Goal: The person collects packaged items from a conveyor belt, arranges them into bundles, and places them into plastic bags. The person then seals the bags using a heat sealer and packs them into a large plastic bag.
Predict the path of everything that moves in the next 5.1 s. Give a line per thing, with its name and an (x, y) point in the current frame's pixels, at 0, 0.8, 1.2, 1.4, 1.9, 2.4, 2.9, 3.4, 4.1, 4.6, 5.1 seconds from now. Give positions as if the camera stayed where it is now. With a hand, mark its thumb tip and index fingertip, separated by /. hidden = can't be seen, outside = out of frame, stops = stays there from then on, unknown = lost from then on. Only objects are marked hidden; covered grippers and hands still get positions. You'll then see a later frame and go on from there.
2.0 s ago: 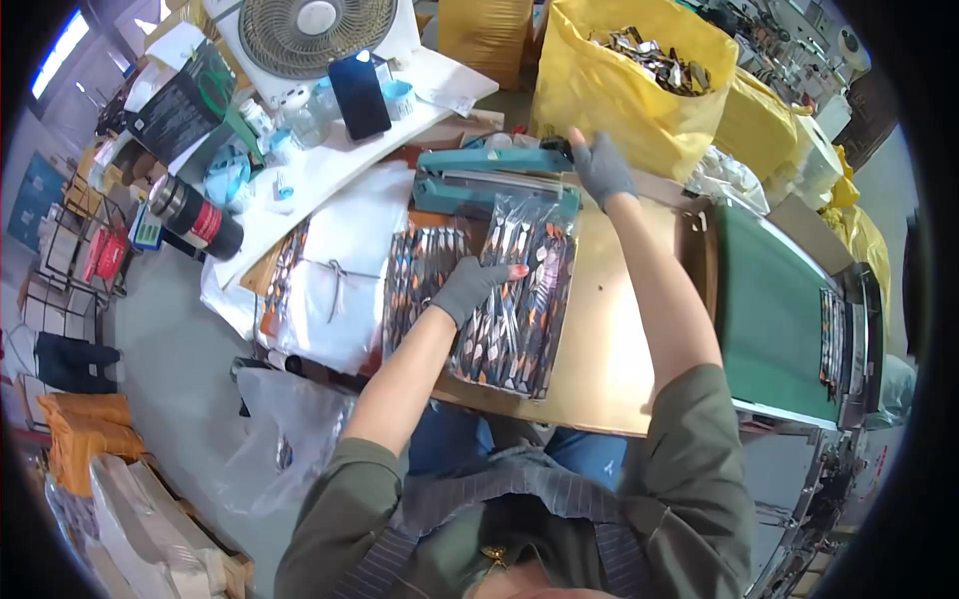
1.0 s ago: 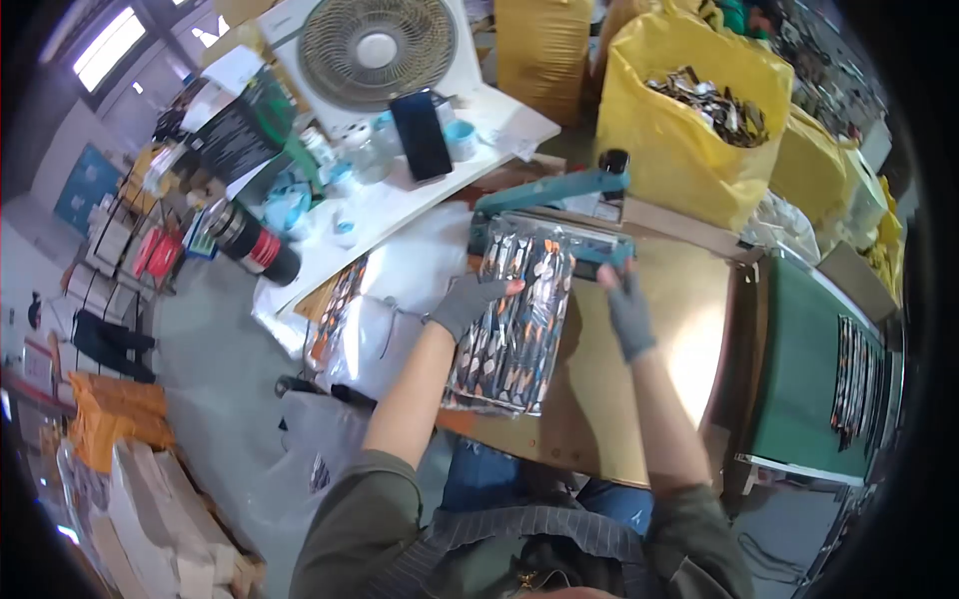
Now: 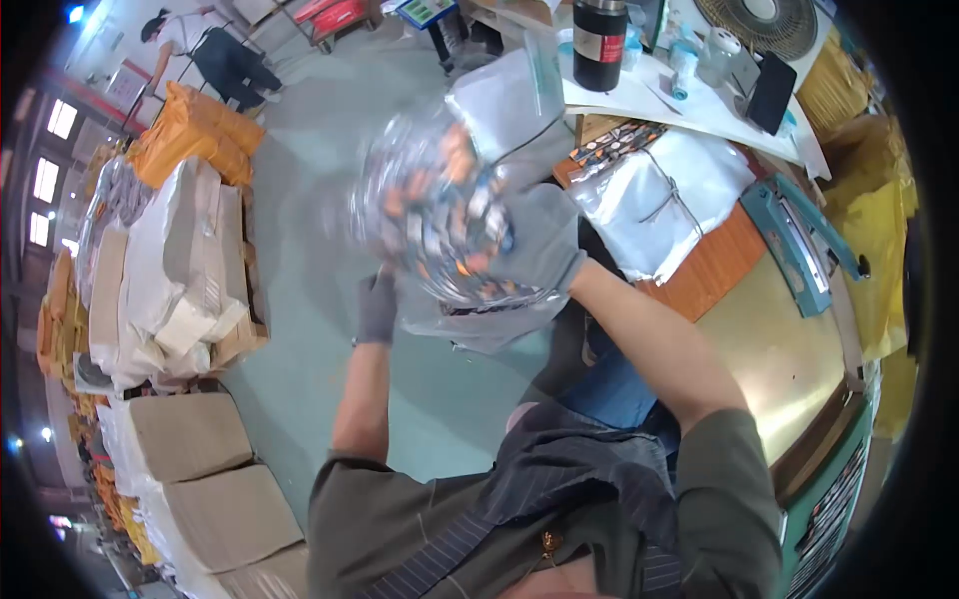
clear bag filled with patterned packets: (442, 202) (496, 261) (496, 261) (496, 261) (496, 261) hidden hidden hidden hidden hidden hidden
clear bag filled with patterned packets: (457, 255) (511, 281) (511, 281) (511, 281) (511, 281) hidden hidden hidden hidden hidden hidden
large translucent plastic bag: (472, 307) (681, 409) stops
white tissue: hidden hidden hidden hidden hidden (800, 404) (788, 531) (743, 562) hidden hidden hidden
left hand: (393, 259)/(397, 276) (403, 224)/(399, 222) (594, 36)/(582, 25) outside unknown
right hand: (475, 266)/(482, 193) (660, 285)/(676, 252) (714, 403)/(743, 379) stops

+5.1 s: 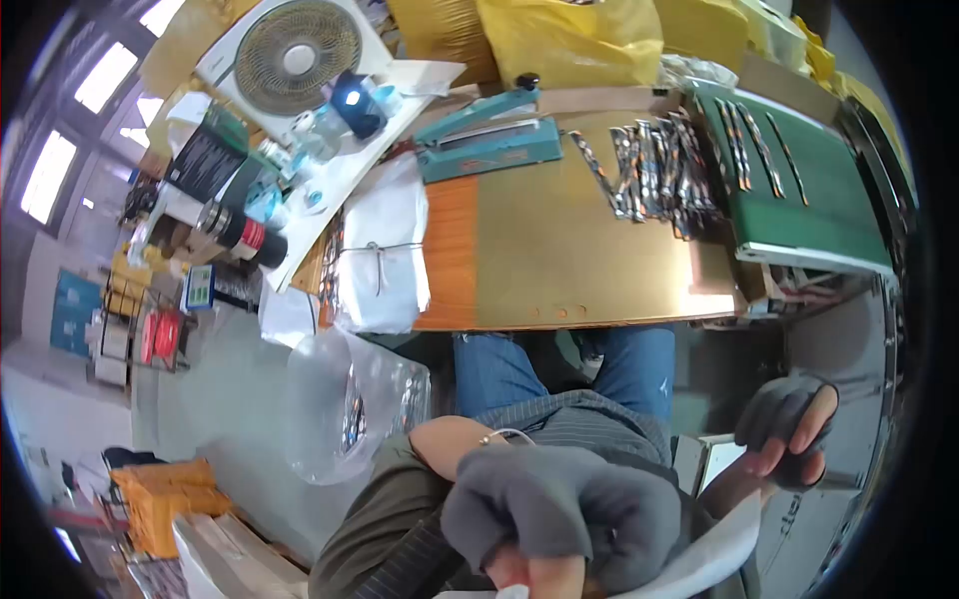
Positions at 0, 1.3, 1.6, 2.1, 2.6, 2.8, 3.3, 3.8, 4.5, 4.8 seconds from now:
white tissue: (704, 557) (622, 404) (649, 400) (635, 445) (714, 394) (656, 363) (473, 439) hidden hidden hidden
bundle of patterned stick packets: (659, 172) (659, 172) (659, 172) (659, 172) (659, 172) (659, 172) (659, 172) (659, 172) (643, 170) (574, 212)
left hand: outside (619, 400)/(622, 380) (606, 432)/(612, 399) (627, 429)/(639, 407) (587, 426)/(600, 405) (472, 421)/(470, 411) (483, 443)/(475, 431) (488, 447)/(481, 437) (617, 128)/(625, 150) (579, 180)/(574, 189)
right hand: (806, 470)/(799, 439) (635, 418)/(657, 356) (668, 405)/(667, 403) (656, 490)/(658, 479) (725, 427)/(725, 419) (673, 392)/(670, 386) (490, 448)/(488, 440) (523, 426)/(512, 391) (637, 138)/(676, 144) (588, 174)/(575, 182)

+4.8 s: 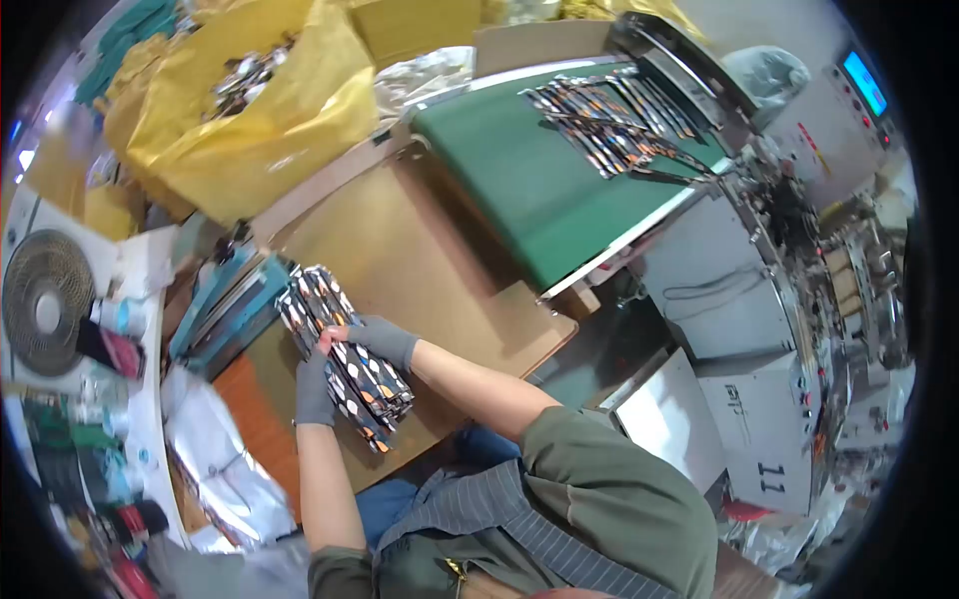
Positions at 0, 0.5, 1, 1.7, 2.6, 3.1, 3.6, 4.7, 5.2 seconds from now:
bundle of patterned stick packets: (345, 356) (306, 404) (375, 500) (410, 505) (254, 432) (264, 437) stops
small clear plastic bag: hidden hidden hidden (279, 439) (251, 421) stops
handful of patterned stick packets: hidden hidden hidden hidden hidden (339, 411) (346, 314) (405, 444) (408, 414)
single patterned stick packet: hidden hidden hidden hidden hidden hidden hidden (572, 342) (597, 359)
left hand: (328, 334)/(332, 330) (344, 455)/(304, 399) (260, 510)/(249, 509) (217, 458)/(234, 468) (306, 461)/(294, 456) (362, 447)/(374, 435) (300, 361)/(371, 346) (412, 398)/(418, 406) (500, 449)/(484, 434)
right hand: (332, 330)/(328, 329) (295, 482)/(256, 386) (289, 490)/(289, 490) (339, 498)/(320, 492) (459, 287)/(458, 281) (371, 230)/(354, 182) (371, 395)/(324, 360) (573, 362)/(579, 359) (618, 390)/(604, 384)

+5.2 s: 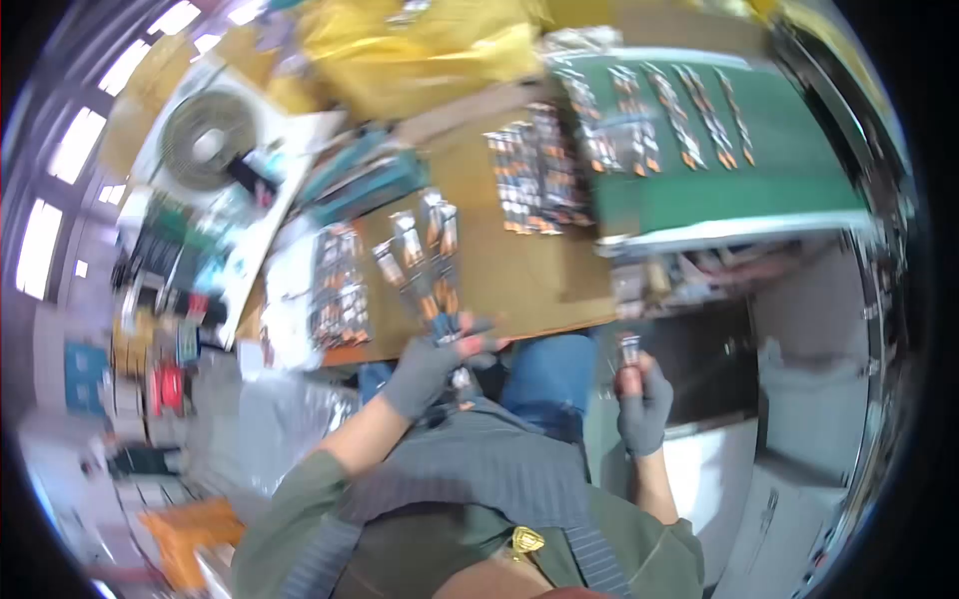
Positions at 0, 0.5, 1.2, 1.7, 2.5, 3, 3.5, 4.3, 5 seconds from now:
handful of patterned stick packets: (430, 285) (332, 345) (217, 255) (226, 273) stops
handful of patterned stick packets: hidden hidden hidden (269, 287) (322, 274) (355, 256) (393, 214) hidden hidden
short patterned stick packet: hidden hidden hidden hidden (344, 277) (379, 275) hidden hidden hidden
bundle of patterned stick packets: (535, 177) (535, 177) (535, 177) (535, 177) (535, 177) (535, 177) (535, 177) (456, 206) (361, 322)
left hand: (474, 343)/(471, 326) (306, 387)/(323, 384) (217, 257)/(215, 255) (266, 293)/(260, 288) (330, 299)/(343, 290) (370, 271)/(381, 270) (398, 230)/(406, 238) (428, 173)/(453, 193) (340, 307)/(355, 286)
right hand: (628, 371)/(620, 359) (335, 390)/(317, 383) (404, 309)/(403, 278) (435, 320)/(423, 298) (331, 279)/(343, 281) (355, 245)/(377, 250) outside (444, 177)/(453, 189) (296, 283)/(309, 247)

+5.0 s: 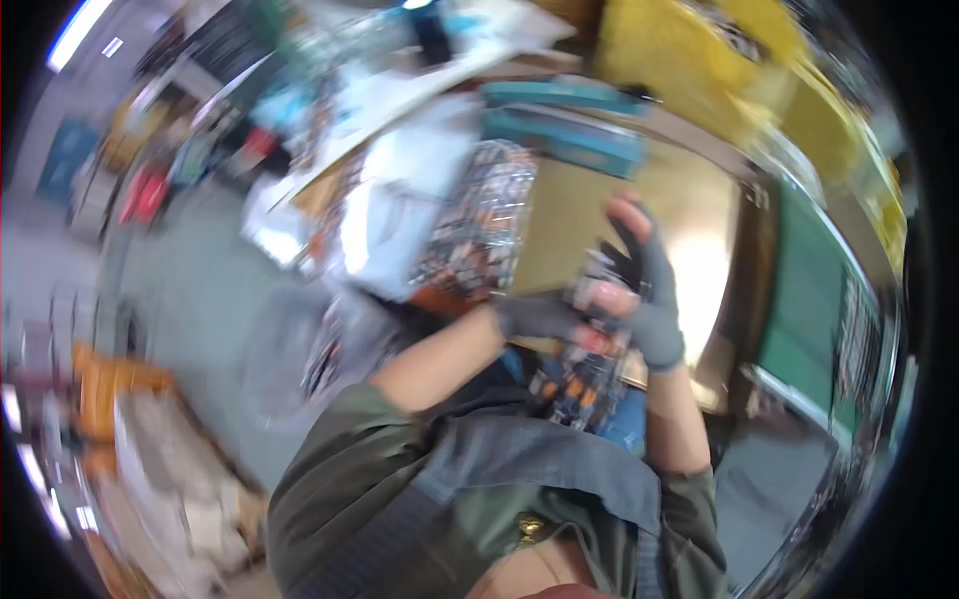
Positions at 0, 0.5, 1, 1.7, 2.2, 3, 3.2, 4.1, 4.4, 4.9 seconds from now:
teal heat sealer: (563, 124) (563, 124) (563, 124) (563, 124) (563, 124) (563, 124) (563, 124) (563, 124) (563, 124) (566, 88)
bundle of patterned stick packets: (592, 341) (558, 365) (527, 366) (563, 398) (572, 401) (571, 404) (631, 359) (666, 282) (604, 266) (557, 189)
small clear plastic bag: hidden hidden hidden (390, 263) (582, 287) (583, 369) (638, 358) (662, 293) (605, 266) (557, 188)
left hand: (606, 327)/(618, 302) (343, 199)/(334, 202) (456, 344)/(461, 359) (385, 249)/(380, 243) (542, 290)/(555, 297) (569, 423)/(543, 425) (640, 308)/(625, 293) (709, 246)/(706, 228) (635, 252)/(627, 219) (564, 151)/(560, 154)
right hand: (600, 281)/(600, 220) (575, 278)/(567, 279) (526, 281)/(512, 273) (600, 310)/(571, 287) (610, 317)/(588, 308) (588, 403)/(582, 393) (677, 334)/(692, 330) (729, 280)/(752, 253) (670, 173)/(679, 187) (621, 81)/(634, 84)

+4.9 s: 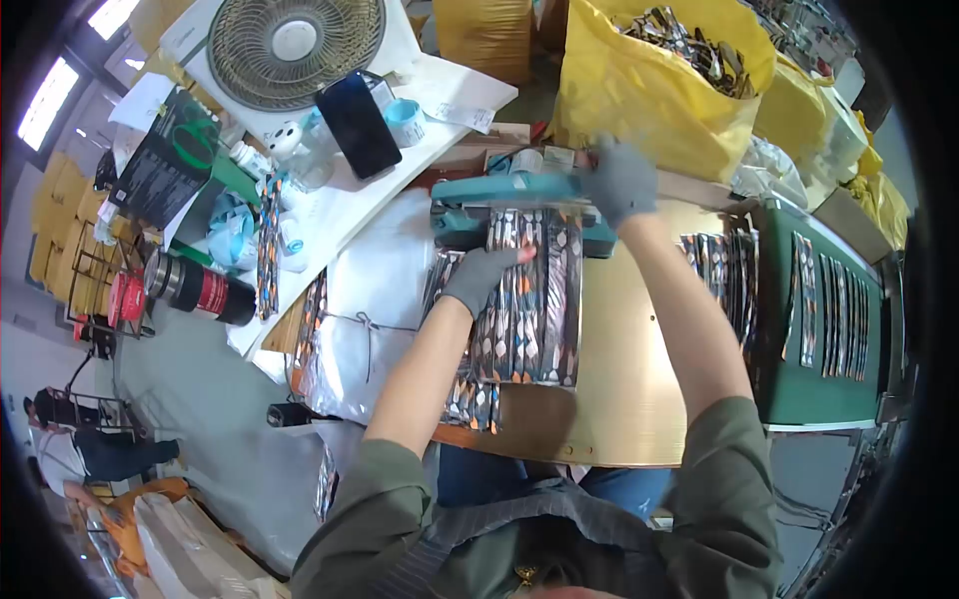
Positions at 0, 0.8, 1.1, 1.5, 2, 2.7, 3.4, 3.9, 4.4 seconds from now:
teal heat sealer: (517, 199) outside outside outside outside outside (511, 202) (519, 206) (538, 211)
bundle of patterned stick packets: (462, 359) (468, 353) (465, 379) (633, 475) (756, 488) outside (531, 299) (538, 302) (511, 357)
small clear plastic bag: (445, 285) (449, 319) (454, 315) (636, 374) (743, 433) (714, 523) (533, 298) (535, 302) (503, 348)
bundle of patterned stick packets: (527, 297) (541, 308) (542, 350) (572, 394) stops
small clear plastic bag: (527, 297) (541, 308) (542, 350) (572, 394) stops
left hand: (529, 255)/(526, 252) (453, 389)/(450, 365) (467, 366)/(460, 347) (517, 356)/(520, 361) (732, 408)/(715, 397) (758, 514)/(788, 470) (530, 252)/(531, 251) (533, 255)/(534, 255) (479, 310)/(465, 292)
right hand: (581, 157)/(596, 155) (573, 247)/(617, 209) (516, 392)/(548, 338) (732, 353)/(718, 332) (807, 389)/(802, 385) (745, 472)/(756, 456) (579, 167)/(596, 164) (595, 181)/(610, 175) (634, 327)/(666, 289)

